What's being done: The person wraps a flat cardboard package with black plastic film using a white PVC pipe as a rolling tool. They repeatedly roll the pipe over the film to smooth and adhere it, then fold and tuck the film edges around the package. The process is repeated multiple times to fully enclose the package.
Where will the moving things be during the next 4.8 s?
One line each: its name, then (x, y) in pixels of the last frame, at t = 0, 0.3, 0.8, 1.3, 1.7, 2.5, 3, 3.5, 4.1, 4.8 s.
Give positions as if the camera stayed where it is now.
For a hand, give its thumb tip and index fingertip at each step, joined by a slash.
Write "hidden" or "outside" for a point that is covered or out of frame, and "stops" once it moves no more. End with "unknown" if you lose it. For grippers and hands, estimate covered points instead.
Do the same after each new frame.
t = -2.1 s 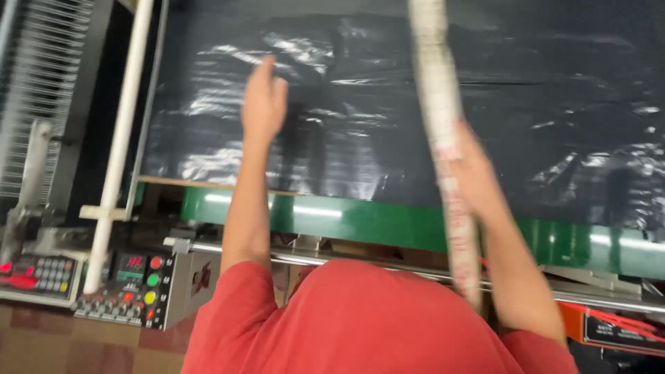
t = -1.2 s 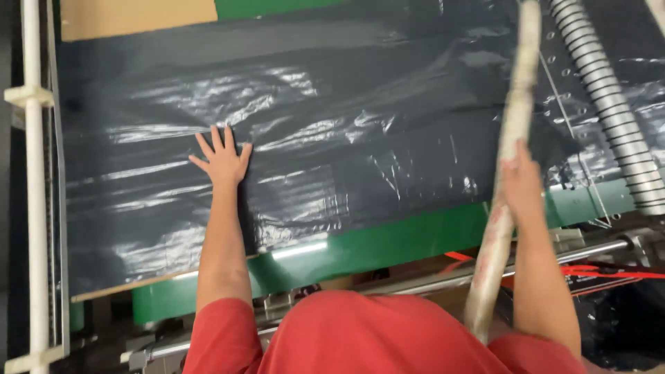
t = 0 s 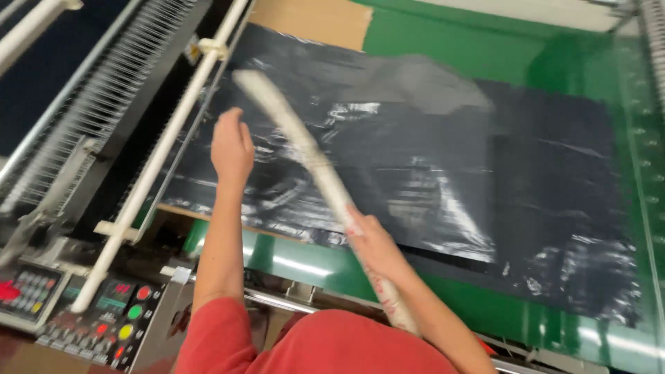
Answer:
white wrapped pipe: (327, 187) (543, 258) (553, 249) (297, 173) (395, 190) (529, 232) (256, 185) (525, 249) (529, 265) (263, 170)
black plastic film sheet: (390, 171) (380, 156) (403, 156) (402, 167) (402, 167) (399, 162) (415, 172) (390, 156) (391, 150) (409, 170)
left hand: (240, 123)/(238, 110) (333, 150)/(320, 132) (350, 164)/(342, 140) (247, 135)/(243, 114) (289, 127)/(280, 118) (345, 150)/(330, 133) (214, 130)/(200, 114) (326, 140)/(313, 125) (355, 157)/(341, 137) (210, 123)/(213, 105)
right hand: (352, 235)/(349, 206) (542, 267)/(547, 262) (552, 256)/(564, 237) (344, 231)/(331, 201) (407, 229)/(404, 203) (529, 248)/(539, 224) (309, 242)/(291, 212) (527, 275)/(536, 248) (525, 293)/(530, 268) (316, 244)/(300, 213)

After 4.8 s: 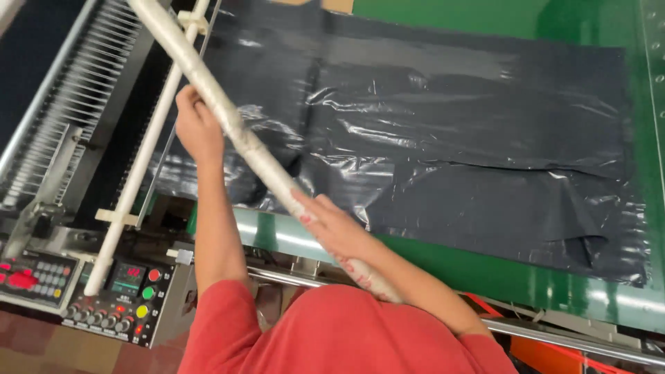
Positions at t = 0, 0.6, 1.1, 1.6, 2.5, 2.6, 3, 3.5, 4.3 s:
white wrapped pipe: (253, 151) (600, 239) (542, 217) (313, 146) (320, 154) (316, 154) (307, 158) (290, 159) (454, 199)
black plastic film sheet: (405, 140) (398, 122) (395, 119) (429, 146) (429, 146) (429, 146) (429, 146) (429, 146) hidden
left hand: (195, 104)/(195, 85) (337, 130)/(323, 112) (341, 134)/(327, 113) (222, 100)/(221, 82) (306, 132)/(307, 112) (300, 132)/(306, 106) (305, 131)/(304, 115) (250, 135)/(242, 126) (306, 119)/(296, 105)
right hand: (313, 223)/(294, 193) (603, 227)/(625, 213) (549, 235)/(556, 212) (356, 208)/(351, 191) (361, 251)/(362, 201) (358, 255)/(360, 211) (351, 255)/(355, 216) (329, 231)/(318, 196) (452, 202)/(465, 175)

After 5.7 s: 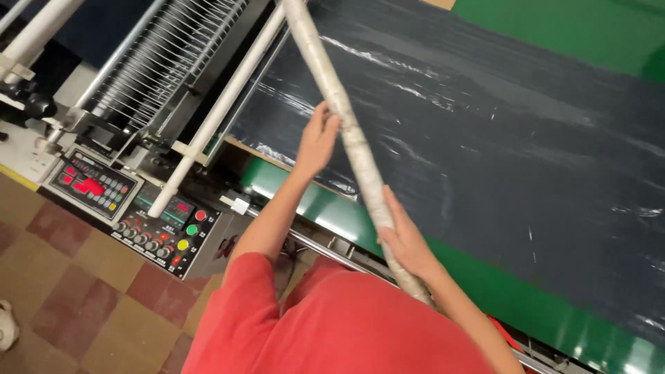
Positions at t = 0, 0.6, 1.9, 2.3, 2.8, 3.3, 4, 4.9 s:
white wrapped pipe: (355, 145) (264, 145) (610, 235) (350, 150) (494, 227) (633, 253) (423, 153) (632, 284)
black plastic film sheet: (468, 151) (468, 151) (472, 149) (477, 155) (463, 138) (468, 131) (480, 145) (448, 126)
left hand: (336, 115)/(332, 99) (217, 104)/(221, 93) (412, 141)/(404, 118) (297, 75)/(292, 61) (366, 95)/(358, 78) (430, 139)/(418, 111) (349, 81)/(351, 60) (407, 119)/(391, 96)
right hand: (383, 227)/(386, 190) (313, 213)/(301, 179) (600, 251)/(626, 228) (377, 211)/(373, 176) (490, 226)/(502, 192) (594, 299)/(623, 279) (436, 214)/(441, 176) (627, 290)/(661, 270)

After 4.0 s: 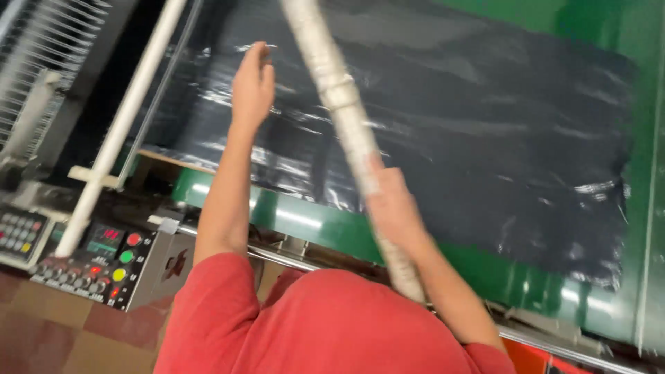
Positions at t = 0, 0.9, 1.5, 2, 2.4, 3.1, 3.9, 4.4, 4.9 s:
white wrapped pipe: (353, 135) (557, 229) (350, 143) (286, 146) (527, 222) (553, 210) (499, 202) (500, 193) (506, 159)
black plastic film sheet: (405, 119) (375, 104) (399, 126) (399, 126) (371, 107) (386, 99) (391, 115) (394, 103) (383, 117)
left hand: (266, 68)/(264, 45) (340, 100)/(321, 78) (262, 84)/(256, 62) (213, 94)/(214, 75) (326, 97)/(316, 76) (337, 108)/(326, 82) (307, 91)/(295, 74) (375, 149)/(371, 113) (368, 196)/(371, 165)
right hand: (375, 194)/(374, 155) (553, 234)/(578, 212) (374, 199)/(368, 163) (321, 199)/(311, 169) (524, 233)/(537, 204) (550, 229)/(577, 203) (497, 214)/(507, 188) (494, 245)/(504, 216) (492, 215)/(516, 183)

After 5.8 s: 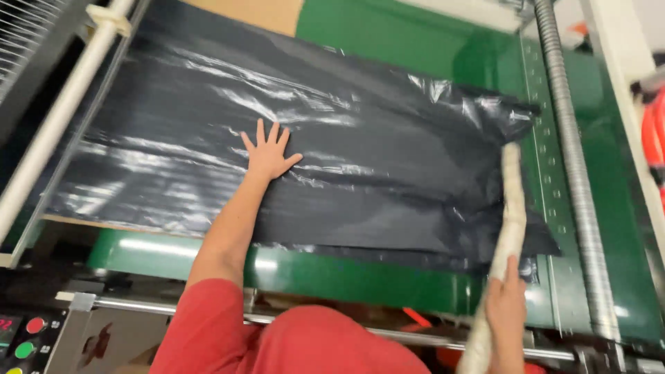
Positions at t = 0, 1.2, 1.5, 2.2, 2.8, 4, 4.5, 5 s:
white wrapped pipe: (506, 255) (252, 192) (484, 238) (438, 207) (179, 194) (493, 251) (214, 198) (495, 260)
black plastic film sheet: (306, 145) (339, 173) (299, 154) (314, 155) (338, 174) (323, 147) (327, 165) (320, 152)
left hand: (302, 155)/(288, 129) (158, 135)/(161, 128) (265, 136)/(247, 121) (294, 155)/(283, 135) (103, 146)/(98, 121) (302, 160)/(289, 137) (149, 123)/(141, 104) (270, 148)/(257, 130)
right hand: (500, 279)/(514, 257) (285, 244)/(274, 211) (479, 266)/(493, 240) (431, 226)/(444, 200) (233, 252)/(211, 224) (486, 247)/(500, 227) (273, 255)/(248, 230) (494, 255)/(508, 238)

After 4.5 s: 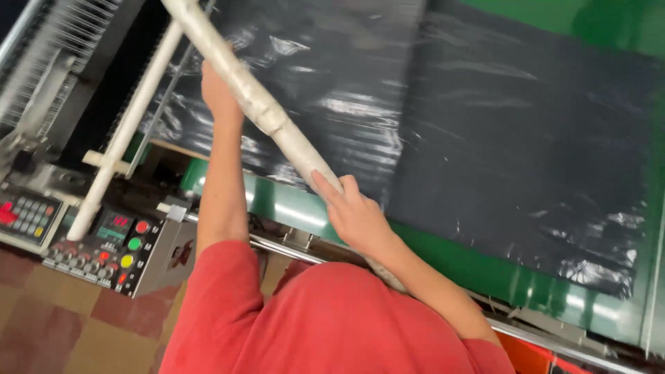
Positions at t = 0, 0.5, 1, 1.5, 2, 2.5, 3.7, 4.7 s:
white wrapped pipe: (288, 140) (581, 257) (543, 200) (261, 158) (340, 129) (364, 108) (231, 139) (558, 217)
black plastic film sheet: (405, 119) (398, 105) (400, 116) (394, 128) (394, 128) (394, 128) hidden hidden
black plastic film sheet: hidden hidden hidden hidden hidden hidden (175, 52) (394, 112)
left hand: (235, 63)/(229, 44) (342, 101)/(332, 81) (338, 104)/(328, 78) (204, 77)/(197, 81) (284, 102)/(283, 107) (308, 119)/(307, 122) (191, 118)/(195, 108) (398, 133)/(390, 105)
right hand: (336, 206)/(316, 176) (581, 251)/(604, 235) (535, 214)/(555, 186) (304, 212)/(285, 180) (363, 195)/(359, 157) (379, 181)/(387, 143) (275, 197)/(257, 169) (552, 232)/(557, 206)

